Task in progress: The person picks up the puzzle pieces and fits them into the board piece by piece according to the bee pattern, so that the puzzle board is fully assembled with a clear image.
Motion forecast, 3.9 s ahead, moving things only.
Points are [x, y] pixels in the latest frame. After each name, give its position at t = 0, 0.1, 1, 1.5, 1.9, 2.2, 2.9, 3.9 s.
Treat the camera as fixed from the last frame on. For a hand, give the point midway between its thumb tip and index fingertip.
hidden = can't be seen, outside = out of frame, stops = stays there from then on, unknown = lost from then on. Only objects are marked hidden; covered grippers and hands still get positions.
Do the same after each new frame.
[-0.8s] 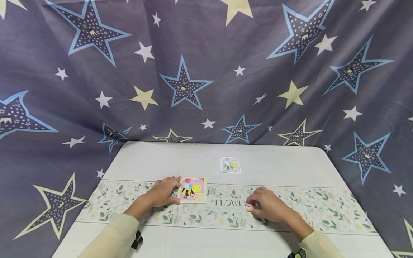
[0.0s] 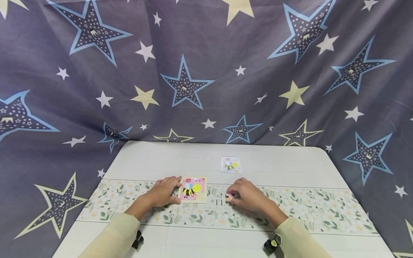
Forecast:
small pink and orange puzzle piece: [229, 198] [227, 198] [206, 195] [199, 196] stops
right hand: [224, 197] [221, 196] [202, 194] [196, 196] stops

